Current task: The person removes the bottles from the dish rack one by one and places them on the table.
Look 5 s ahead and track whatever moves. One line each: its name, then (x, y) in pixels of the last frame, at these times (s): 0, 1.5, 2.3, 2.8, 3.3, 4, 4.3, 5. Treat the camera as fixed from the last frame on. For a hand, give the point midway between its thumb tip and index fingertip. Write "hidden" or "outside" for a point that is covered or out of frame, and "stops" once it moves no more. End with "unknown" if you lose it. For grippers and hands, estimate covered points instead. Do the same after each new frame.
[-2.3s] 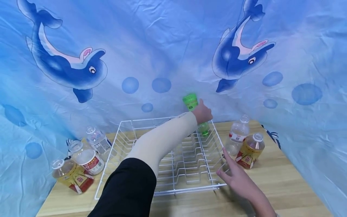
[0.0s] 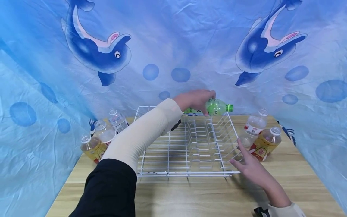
green tea bottle with green label: (206, 107) (215, 113) (224, 113) (225, 114) (240, 115) (266, 128) (273, 137) (284, 148)
left hand: (210, 109) (216, 110) (222, 110) (224, 110) (213, 120) (186, 129) (178, 127) (157, 135)
right hand: (232, 149) (222, 125) (216, 123) (218, 124) (232, 125) (257, 136) (266, 145) (275, 155)

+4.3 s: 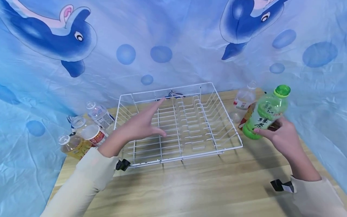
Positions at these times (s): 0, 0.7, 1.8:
green tea bottle with green label: (265, 113) (275, 123) (274, 129)
left hand: (163, 116) (140, 128) (119, 145)
right hand: (258, 123) (267, 131) (267, 135)

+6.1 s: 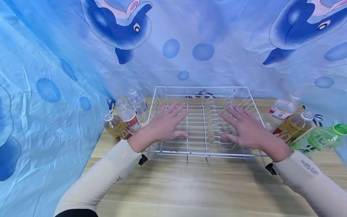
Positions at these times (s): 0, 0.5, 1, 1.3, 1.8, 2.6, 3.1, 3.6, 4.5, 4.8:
right hand: (219, 125) (220, 126) (221, 127) (221, 127) (218, 128) (218, 129) (218, 129) (219, 128) (221, 131) (221, 132)

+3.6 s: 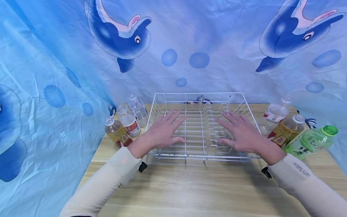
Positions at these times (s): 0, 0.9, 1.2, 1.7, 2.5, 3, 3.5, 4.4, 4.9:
right hand: (215, 130) (218, 133) (217, 134) (217, 134) (221, 132) (222, 134) stops

